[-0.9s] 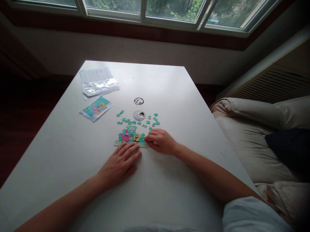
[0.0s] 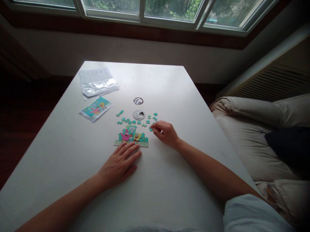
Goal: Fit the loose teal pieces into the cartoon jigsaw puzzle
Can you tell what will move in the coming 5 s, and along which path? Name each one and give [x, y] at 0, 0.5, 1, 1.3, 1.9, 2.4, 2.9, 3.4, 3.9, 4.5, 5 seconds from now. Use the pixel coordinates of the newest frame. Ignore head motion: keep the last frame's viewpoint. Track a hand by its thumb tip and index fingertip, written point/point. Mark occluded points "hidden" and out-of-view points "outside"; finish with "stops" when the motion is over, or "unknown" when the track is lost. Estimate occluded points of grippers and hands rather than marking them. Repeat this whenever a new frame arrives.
partly assembled cartoon jigsaw puzzle: [132, 138] [138, 141] [135, 140] [134, 140] [130, 141] [130, 141] [130, 141] [130, 141] [130, 141] [131, 138] [130, 138]
teal puzzle piece: [155, 114] [155, 114] [155, 113] [155, 115] [121, 134] [119, 136] [122, 137] [122, 136] [123, 137] [122, 138] [119, 138]
left hand: [135, 164]/[142, 154] [142, 171]/[149, 159] [141, 170]/[147, 159] [137, 165]/[143, 154] [136, 164]/[141, 152] [136, 164]/[141, 152] [136, 164]/[141, 153] [136, 164]/[141, 154] [136, 164]/[141, 153] [136, 163]/[141, 152] [134, 161]/[140, 151]
right hand: [154, 129]/[151, 130] [161, 116]/[158, 113] [156, 114]/[155, 112] [156, 116]/[157, 114] [125, 136]/[122, 134] [122, 136]/[122, 137] [122, 135]/[123, 135] [121, 135]/[123, 133] [128, 123]/[129, 125] [154, 112]/[154, 112] [153, 111]/[151, 112]

